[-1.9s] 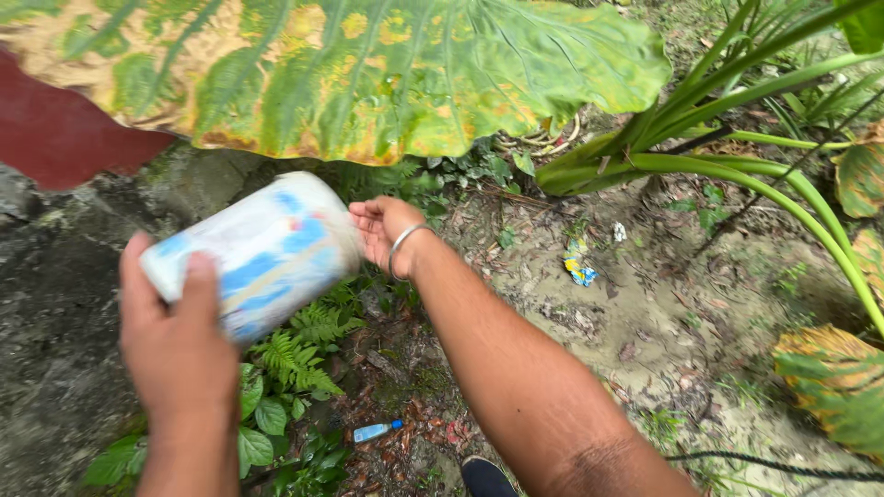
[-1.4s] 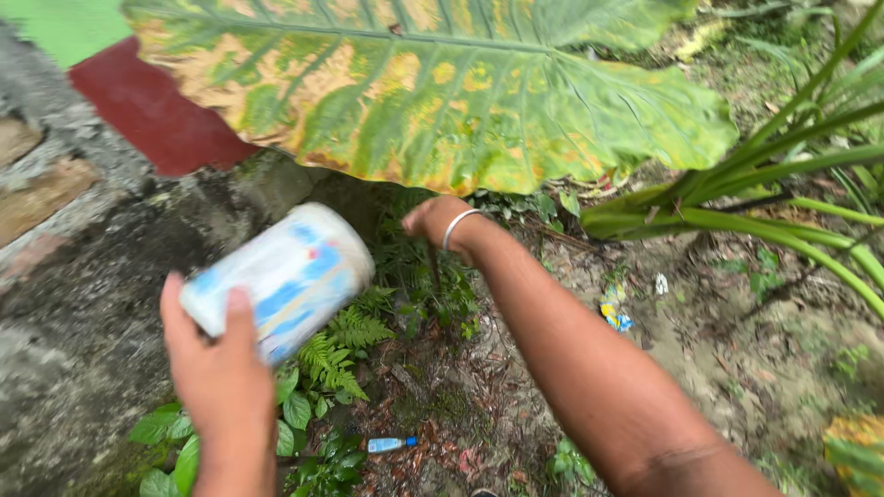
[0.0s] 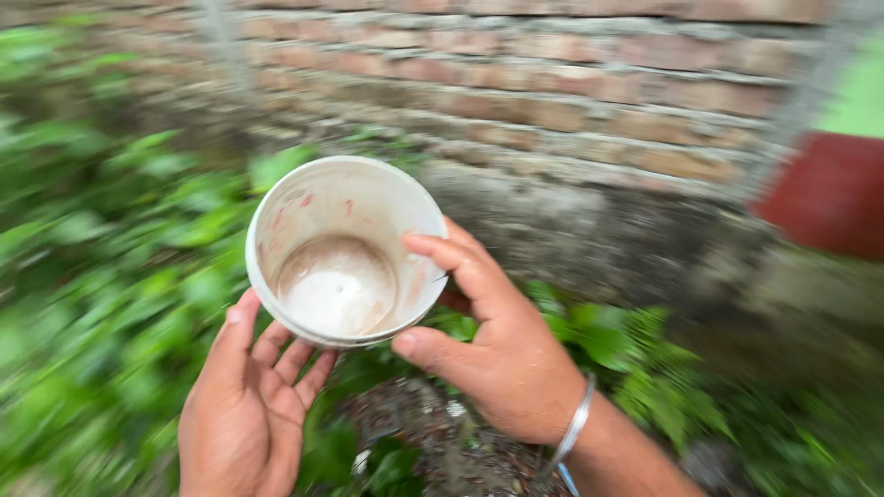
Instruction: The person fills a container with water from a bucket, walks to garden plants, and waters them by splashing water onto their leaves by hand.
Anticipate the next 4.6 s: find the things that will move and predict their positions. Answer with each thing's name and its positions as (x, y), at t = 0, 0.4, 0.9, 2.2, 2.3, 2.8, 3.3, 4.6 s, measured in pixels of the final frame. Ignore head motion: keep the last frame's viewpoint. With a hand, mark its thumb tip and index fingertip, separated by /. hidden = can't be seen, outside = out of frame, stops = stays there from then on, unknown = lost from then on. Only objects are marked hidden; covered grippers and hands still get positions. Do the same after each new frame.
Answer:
white plastic tub with blue label: (347, 254) outside hidden hidden hidden hidden hidden hidden
left hand: (224, 308)/(271, 289) outside unknown
right hand: (402, 349)/(407, 242) outside unknown

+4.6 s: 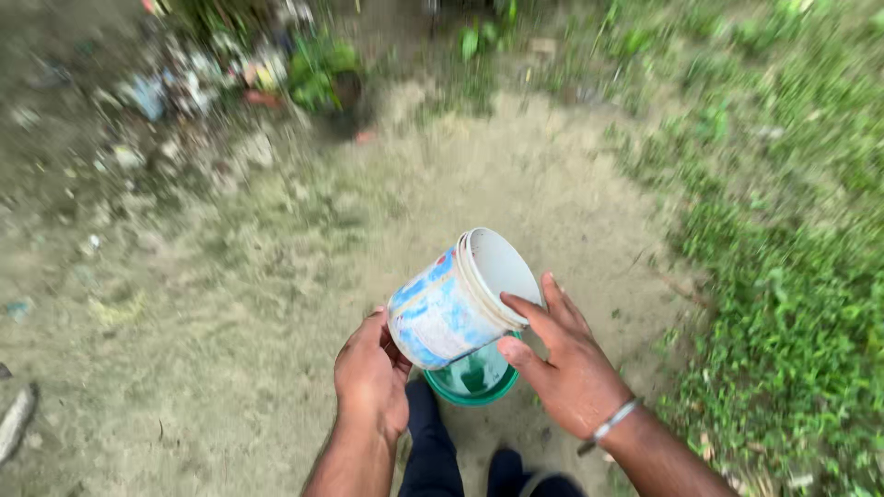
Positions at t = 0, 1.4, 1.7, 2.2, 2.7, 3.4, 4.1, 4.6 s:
white plastic tub with blue label: (460, 301) (465, 343) (471, 343) (477, 327) (476, 265) hidden hidden hidden
left hand: (378, 312)/(388, 304) (456, 346)/(448, 353) (455, 353)/(452, 362) (444, 343)/(456, 352) (430, 279)/(448, 274) unknown
right hand: (502, 341)/(508, 293) (478, 348)/(492, 351) (480, 353)/(485, 351) (478, 344)/(480, 338) (480, 294)/(480, 285) unknown

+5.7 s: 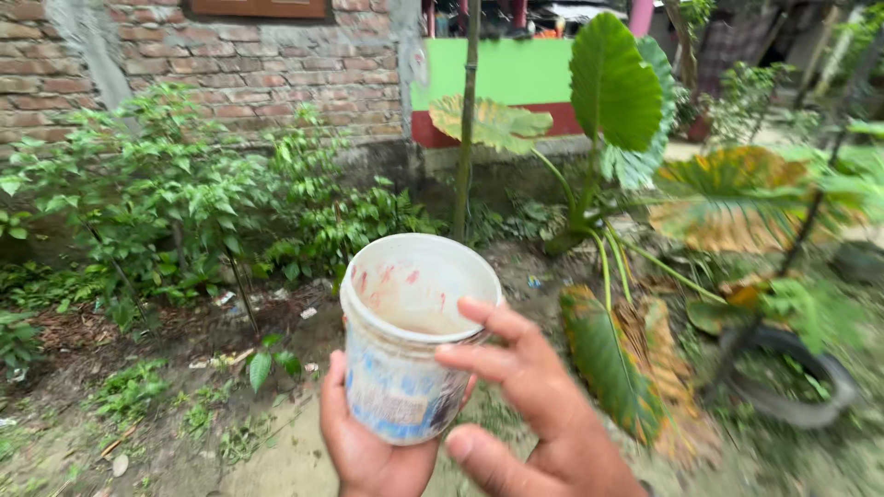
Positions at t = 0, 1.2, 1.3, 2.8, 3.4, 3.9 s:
white plastic tub with blue label: (414, 340) (313, 186) (317, 174) (364, 142) (388, 129) (382, 134)
left hand: (335, 355)/(390, 309) (285, 190)/(305, 180) (291, 176)/(311, 169) (347, 141)/(360, 140) (373, 130)/(383, 129) (367, 132)/(376, 131)
right hand: (456, 437)/(449, 350) (340, 164)/(332, 147) (347, 150)/(342, 137) (379, 123)/(379, 120) (405, 108)/(404, 104) (396, 115)/(394, 116)

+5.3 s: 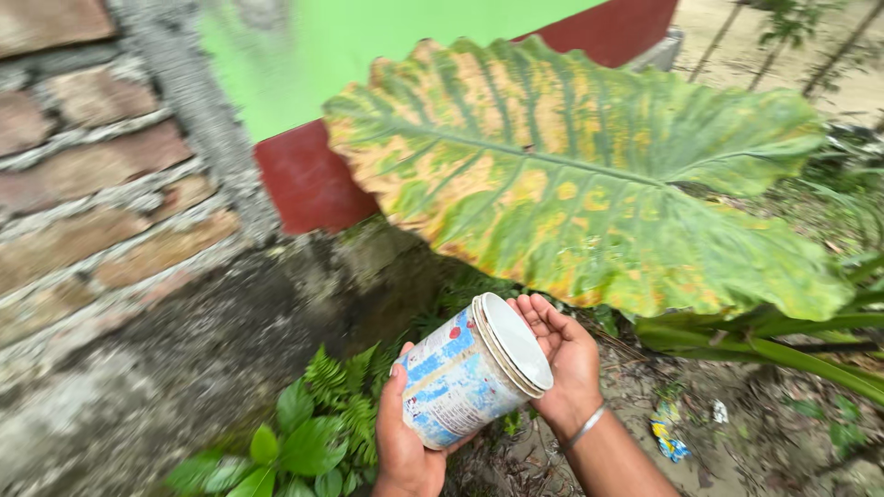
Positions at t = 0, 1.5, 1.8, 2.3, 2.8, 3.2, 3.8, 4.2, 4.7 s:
white plastic tub with blue label: (470, 373) (445, 348) (465, 342) (499, 315) (500, 312) (504, 312) (494, 312) (500, 308) (506, 307)
left hand: (390, 363)/(416, 346) (386, 346)/(417, 339) (407, 330)/(436, 332) (442, 301)/(463, 302) (446, 301)/(474, 304) (450, 299)/(471, 303) (442, 298)/(465, 302) (447, 293)/(466, 299) (452, 290)/(469, 297)
right hand: (553, 311)/(532, 301) (542, 241)/(535, 243) (552, 249)/(540, 254) (540, 284)/(527, 288) (533, 279)/(535, 270) (525, 292)/(534, 285) (532, 276)/(549, 271) (557, 246)/(557, 242) (524, 290)/(510, 294)

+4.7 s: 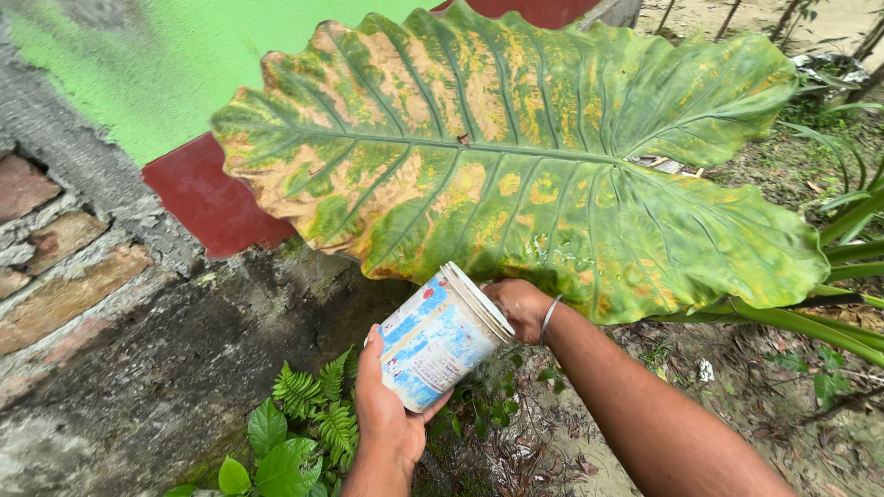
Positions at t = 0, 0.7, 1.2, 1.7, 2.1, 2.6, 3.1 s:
white plastic tub with blue label: (441, 338) (340, 413) outside outside outside outside outside
left hand: (370, 331)/(400, 328) (245, 450)/(309, 408) outside outside outside outside outside
right hand: (477, 297)/(463, 301) (387, 330)/(374, 345) outside outside outside outside outside

